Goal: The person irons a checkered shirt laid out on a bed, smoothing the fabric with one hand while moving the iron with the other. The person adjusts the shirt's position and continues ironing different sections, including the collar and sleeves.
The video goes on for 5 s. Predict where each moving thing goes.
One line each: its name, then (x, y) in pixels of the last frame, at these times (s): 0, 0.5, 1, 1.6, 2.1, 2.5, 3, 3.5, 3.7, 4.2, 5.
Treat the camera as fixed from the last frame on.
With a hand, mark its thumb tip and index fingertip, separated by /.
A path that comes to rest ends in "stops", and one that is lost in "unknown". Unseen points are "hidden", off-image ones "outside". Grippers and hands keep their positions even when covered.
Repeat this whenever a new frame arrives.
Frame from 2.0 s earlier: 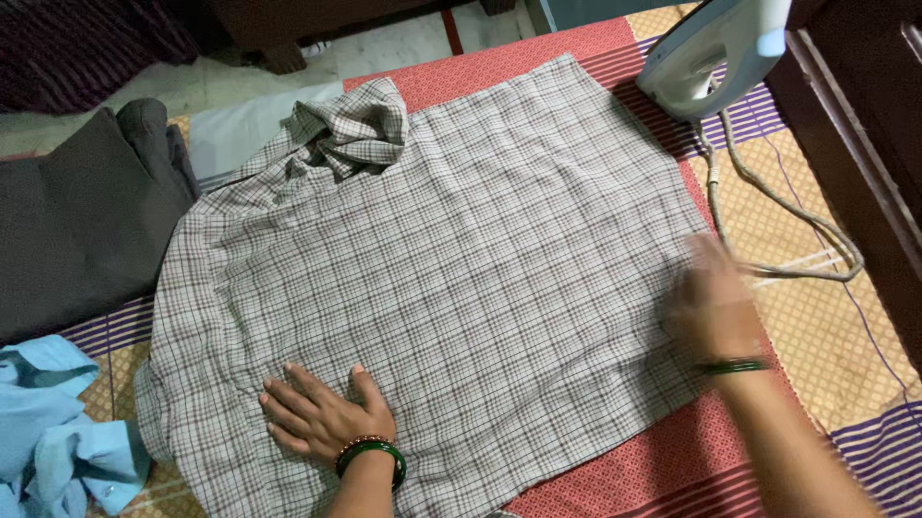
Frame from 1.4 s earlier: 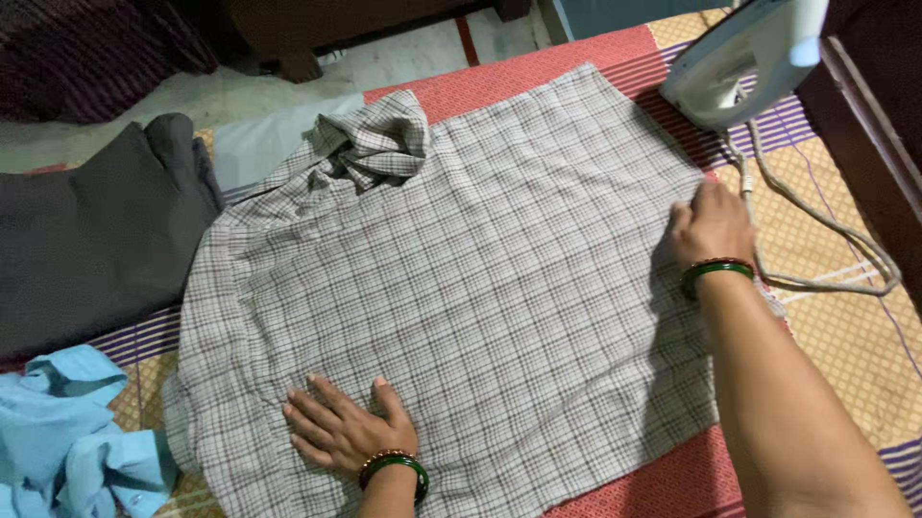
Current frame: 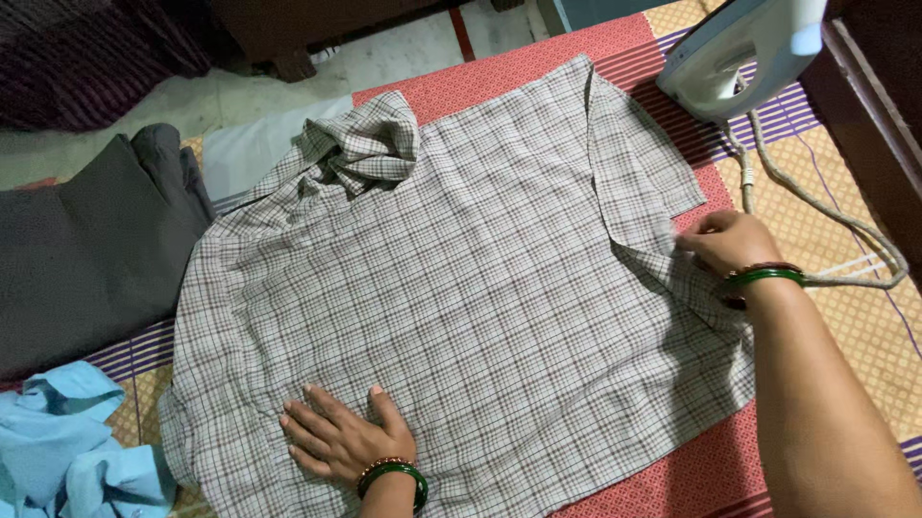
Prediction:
right hand: (683, 239)/(697, 241) (689, 226)/(708, 233) (692, 220)/(712, 216) (687, 191)/(709, 196) (751, 204)/(776, 180) (524, 253)/(526, 207) (473, 247)/(464, 202) (449, 246)/(454, 192) (513, 247)/(541, 193) (756, 313)/(768, 311) (773, 374)/(768, 374)

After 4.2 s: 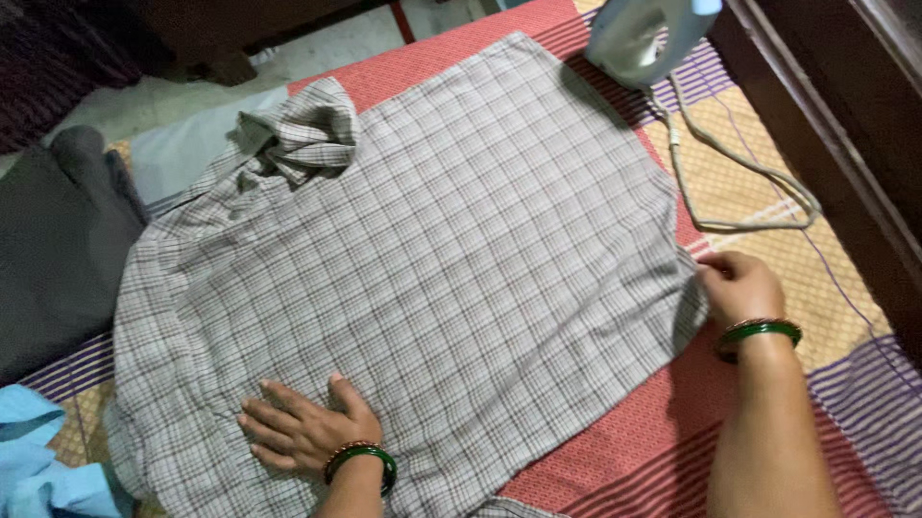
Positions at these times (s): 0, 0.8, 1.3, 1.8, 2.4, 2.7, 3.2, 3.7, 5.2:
left hand: (334, 373)/(259, 383) (333, 376)/(259, 388) (332, 374)/(258, 386) (332, 372)/(260, 383) (330, 373)/(257, 387) (329, 375)/(258, 388) (334, 377)/(262, 388) (338, 382)/(265, 390) (457, 366)/(393, 346)
right hand: (698, 267)/(708, 266) (717, 321)/(713, 322) (635, 336)/(642, 319) (745, 319)/(752, 325) (681, 311)/(713, 278) (503, 321)/(532, 263) (498, 312)/(503, 252) (623, 271)/(680, 250) (606, 272)/(659, 259)

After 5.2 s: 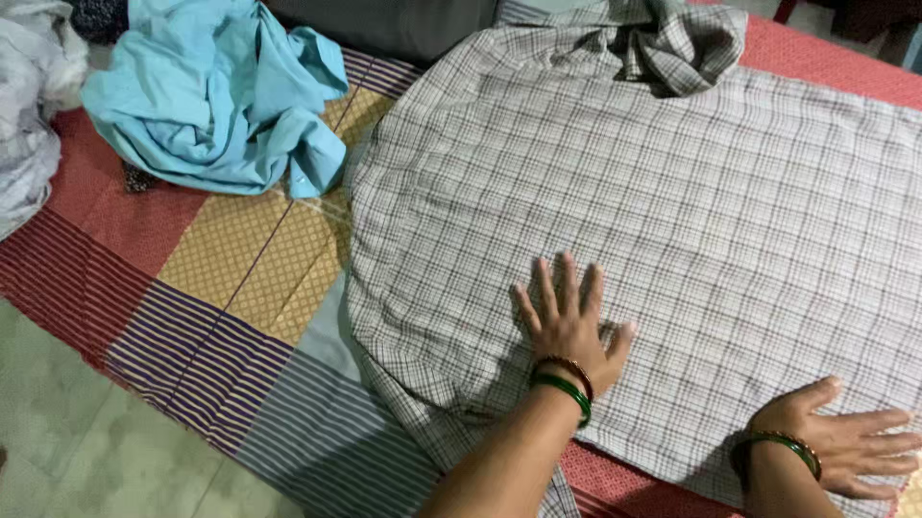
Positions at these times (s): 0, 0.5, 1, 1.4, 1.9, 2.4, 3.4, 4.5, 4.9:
grey checkered shirt: (670, 245) (639, 254) (645, 249) (653, 256) (657, 261) (642, 269) (635, 256) stops
left hand: (631, 322)/(594, 259) (450, 284)/(413, 249) (391, 345)/(378, 348) (404, 382)/(401, 361) outside/(478, 515) (448, 266)/(399, 238) (446, 275)/(394, 233) (440, 275)/(403, 241) (445, 275)/(407, 239)
right hand: (845, 378)/(913, 418) (843, 379)/(911, 415) (851, 382)/(918, 419) (850, 387)/(918, 422) (853, 387)/outside (863, 391)/outside (797, 348)/(886, 367) (897, 318)/outside outside

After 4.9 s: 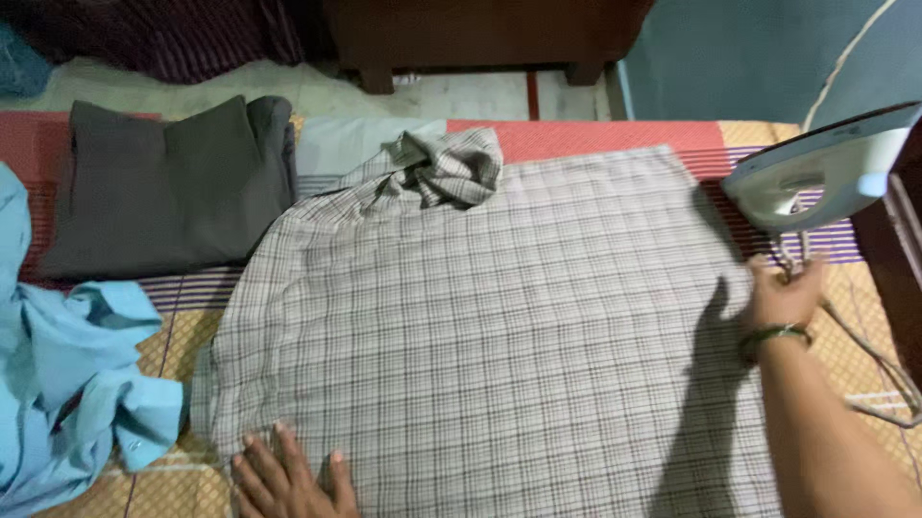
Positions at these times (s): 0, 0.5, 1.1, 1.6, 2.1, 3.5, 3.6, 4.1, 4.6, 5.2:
blue and white iron: (817, 173) (772, 157) (608, 381) (588, 370) (514, 379) (748, 400) (751, 383) (758, 331) (713, 323) (698, 434)
right hand: (754, 258)/(775, 255) (781, 183)/(823, 155) (605, 358)/(624, 317) (588, 328)/(627, 282) (518, 347)/(544, 311) (733, 363)/(793, 358) (734, 351)/(794, 345) (742, 307)/(779, 294) (689, 314)/(717, 274) (678, 434)/(694, 388)

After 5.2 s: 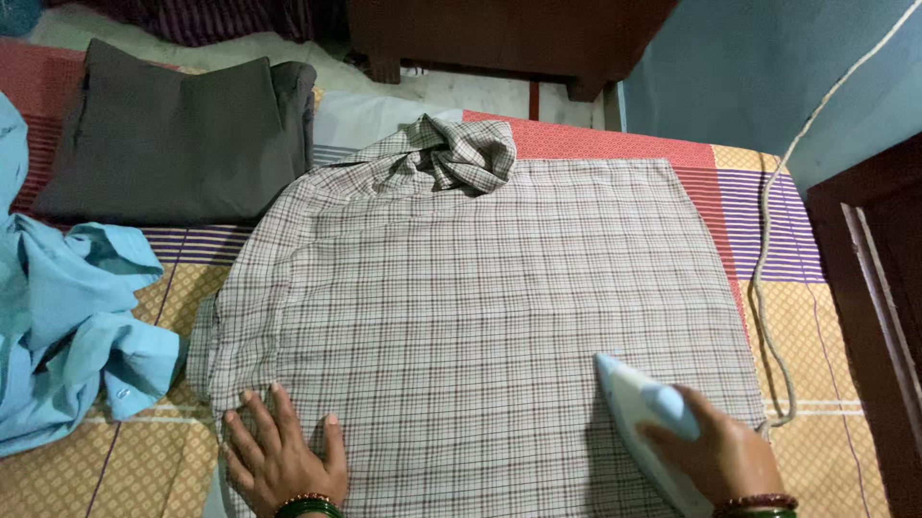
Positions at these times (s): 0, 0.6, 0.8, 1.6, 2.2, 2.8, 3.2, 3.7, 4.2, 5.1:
blue and white iron: (667, 429) (629, 426) (629, 426) (629, 426) (527, 371) (386, 321) (335, 319) (389, 342) (400, 365) (393, 407)
left hand: (330, 415)/(273, 386) (329, 414)/(271, 385) (329, 413)/(271, 384) (327, 410)/(271, 382) (324, 411)/(263, 382) (337, 403)/(262, 381) (335, 403)/(270, 378) (335, 408)/(268, 377) (336, 410)/(268, 381) (307, 413)/(257, 385)
right hand: (651, 425)/(669, 386) (654, 318)/(653, 309) (637, 312)/(639, 306) (660, 299)/(652, 301) (504, 372)/(513, 331) (346, 333)/(345, 292) (287, 311)/(309, 275) (342, 340)/(372, 318) (362, 367)/(392, 341) (337, 421)/(364, 380)

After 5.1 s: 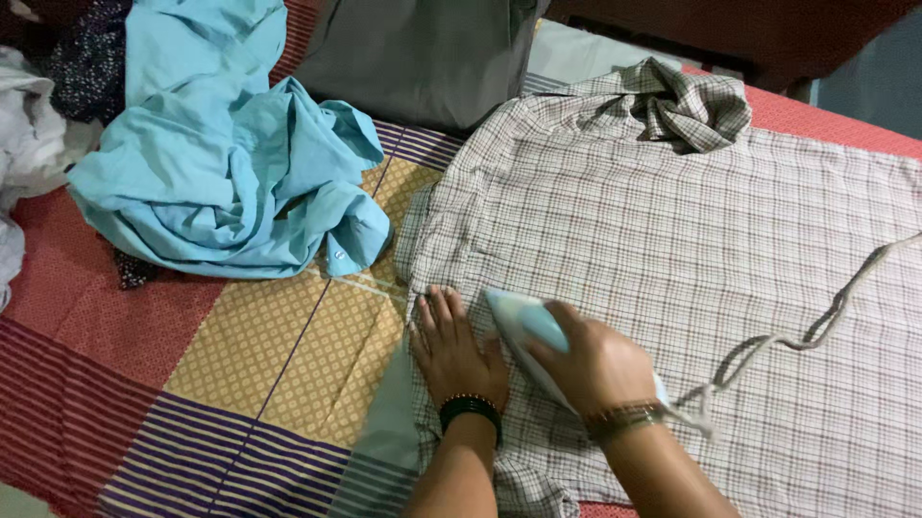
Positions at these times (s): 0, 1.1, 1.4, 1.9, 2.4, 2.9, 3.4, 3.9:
blue and white iron: (555, 345) (554, 342) (553, 343) (551, 344) (542, 338) (543, 322) (652, 391) (677, 407)
left hand: (490, 325)/(447, 288) (495, 325)/(448, 291) (483, 329)/(451, 292) (484, 334)/(452, 293) (483, 330)/(452, 294) (481, 328)/(449, 293) (486, 333)/(448, 293) (477, 341)/(453, 299)
right hand: (526, 336)/(548, 308) (520, 339)/(549, 307) (520, 337)/(549, 302) (517, 338)/(547, 309) (509, 333)/(537, 302) (509, 316)/(539, 282) (637, 402)/(631, 352) (666, 421)/(687, 377)

